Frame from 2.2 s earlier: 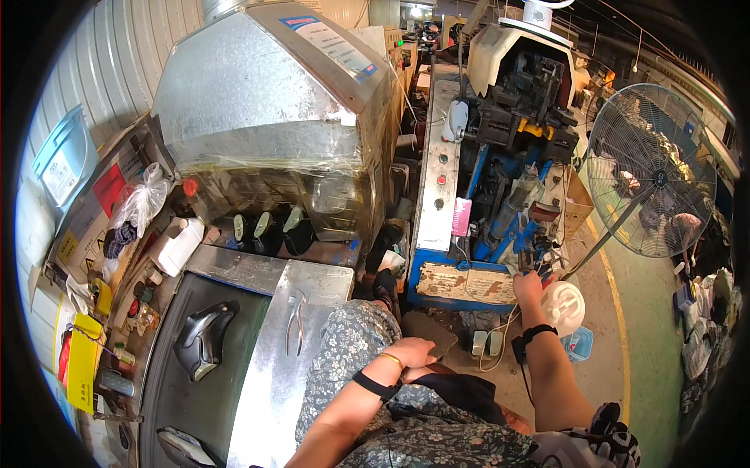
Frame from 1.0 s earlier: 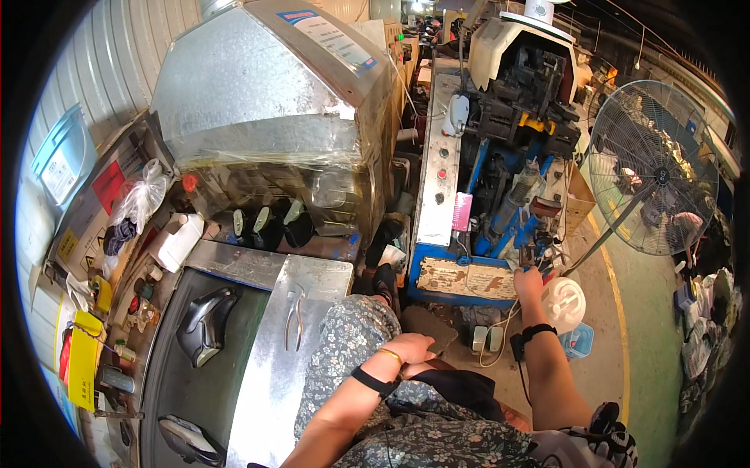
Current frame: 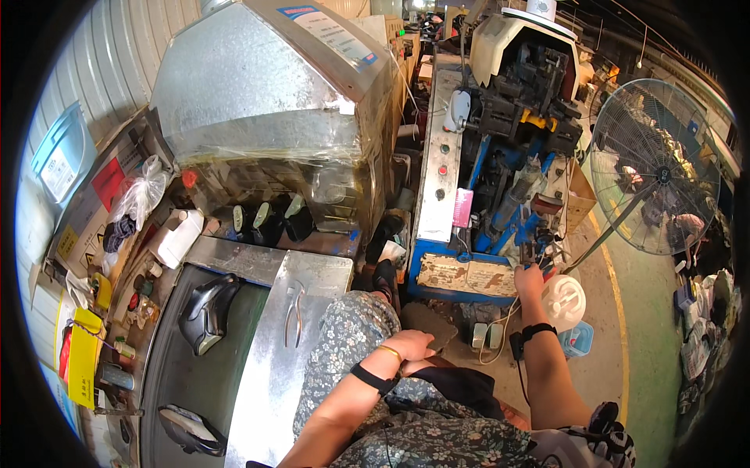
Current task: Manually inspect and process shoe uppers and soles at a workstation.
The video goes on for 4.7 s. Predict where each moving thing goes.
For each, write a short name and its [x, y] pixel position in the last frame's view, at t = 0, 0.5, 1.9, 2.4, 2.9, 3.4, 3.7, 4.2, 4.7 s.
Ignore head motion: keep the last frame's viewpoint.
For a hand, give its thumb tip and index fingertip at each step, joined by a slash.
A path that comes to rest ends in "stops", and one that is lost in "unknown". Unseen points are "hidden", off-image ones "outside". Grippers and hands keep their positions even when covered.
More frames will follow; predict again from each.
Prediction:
left hand: [433, 353]/[431, 339] [433, 353]/[431, 339] [432, 353]/[431, 339] [432, 353]/[431, 339] [433, 353]/[431, 340] [432, 352]/[430, 338] [434, 353]/[433, 339] [442, 349]/[434, 342] [250, 300]/[237, 290]

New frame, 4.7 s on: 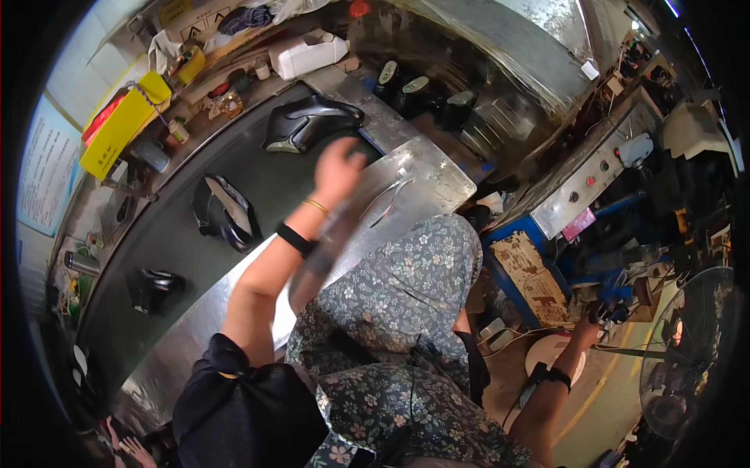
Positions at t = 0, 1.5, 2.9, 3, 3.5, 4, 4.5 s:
black shoe on a last with white insole: [308, 124] [307, 153] [446, 309] [444, 309] [444, 308] [424, 284] [427, 286]
left hand: [361, 158]/[353, 140] [300, 170]/[298, 160] [477, 277]/[478, 240] [474, 278]/[476, 242] [474, 274]/[480, 237] [449, 244]/[426, 244] [412, 262]/[426, 249]
right hand: [586, 313]/[590, 319] [574, 321]/[582, 326] [481, 293]/[460, 282] [475, 296]/[456, 284] [464, 314]/[473, 286] [433, 294]/[479, 268] [442, 309]/[480, 269]

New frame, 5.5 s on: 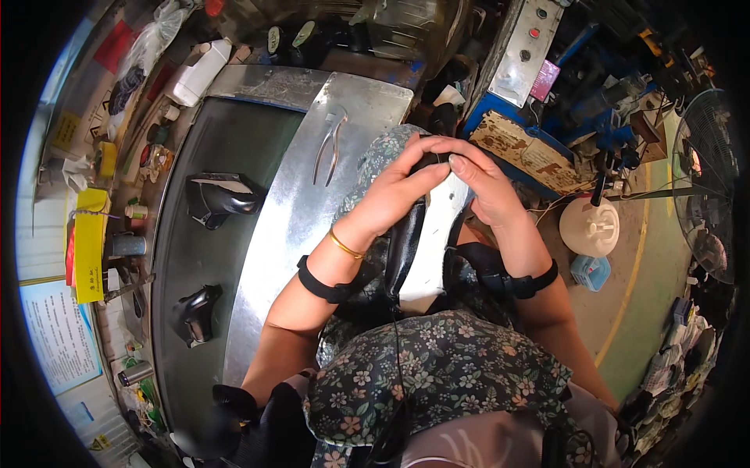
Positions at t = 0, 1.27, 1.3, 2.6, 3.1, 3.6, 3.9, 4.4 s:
black shoe on a last with white insole: [427, 234] [413, 220] [418, 222] [375, 53] stops
black shoe on a last with white insole: [224, 199] [224, 199] [224, 199] [225, 174] [266, 178] [429, 244] [442, 255] [447, 229]
left hand: [442, 171]/[443, 149] [457, 180]/[451, 141] [461, 186]/[455, 146] [266, 164]/[240, 184] [262, 223]/[246, 206] [377, 159]/[395, 154] [381, 157]/[405, 159] [435, 176]/[419, 134]
right hand: [455, 157]/[434, 148] [454, 257]/[457, 218] [480, 232]/[460, 214] [404, 110]/[408, 89] [505, 196]/[498, 185] [425, 204]/[428, 173] [425, 233]/[428, 196] [479, 204]/[466, 198]

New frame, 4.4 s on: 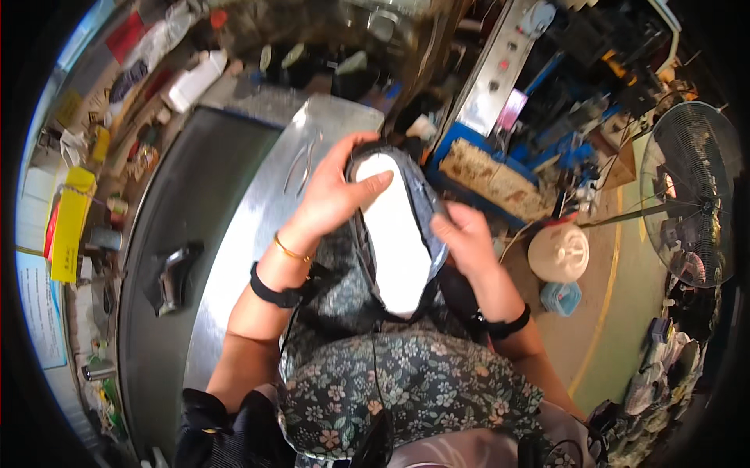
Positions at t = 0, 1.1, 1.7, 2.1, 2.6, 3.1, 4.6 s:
black shoe on a last with white insole: [395, 228] [387, 232] [379, 231] [377, 246] [384, 245] [385, 244] [362, 75]
black shoe on a last with white insole: [173, 278] [173, 278] [173, 278] [173, 278] [173, 278] [173, 278] [186, 217]
left hand: [390, 184]/[379, 147] [367, 171]/[369, 145] [357, 226]/[338, 195] [336, 158]/[370, 157] [390, 188]/[391, 163] [404, 232]/[390, 157] [209, 214]/[188, 236]
right hand: [435, 215]/[424, 212] [396, 241]/[410, 201] [384, 233]/[404, 194] [386, 260]/[406, 212] [400, 177]/[383, 168] [408, 199]/[396, 162] [359, 91]/[390, 62]

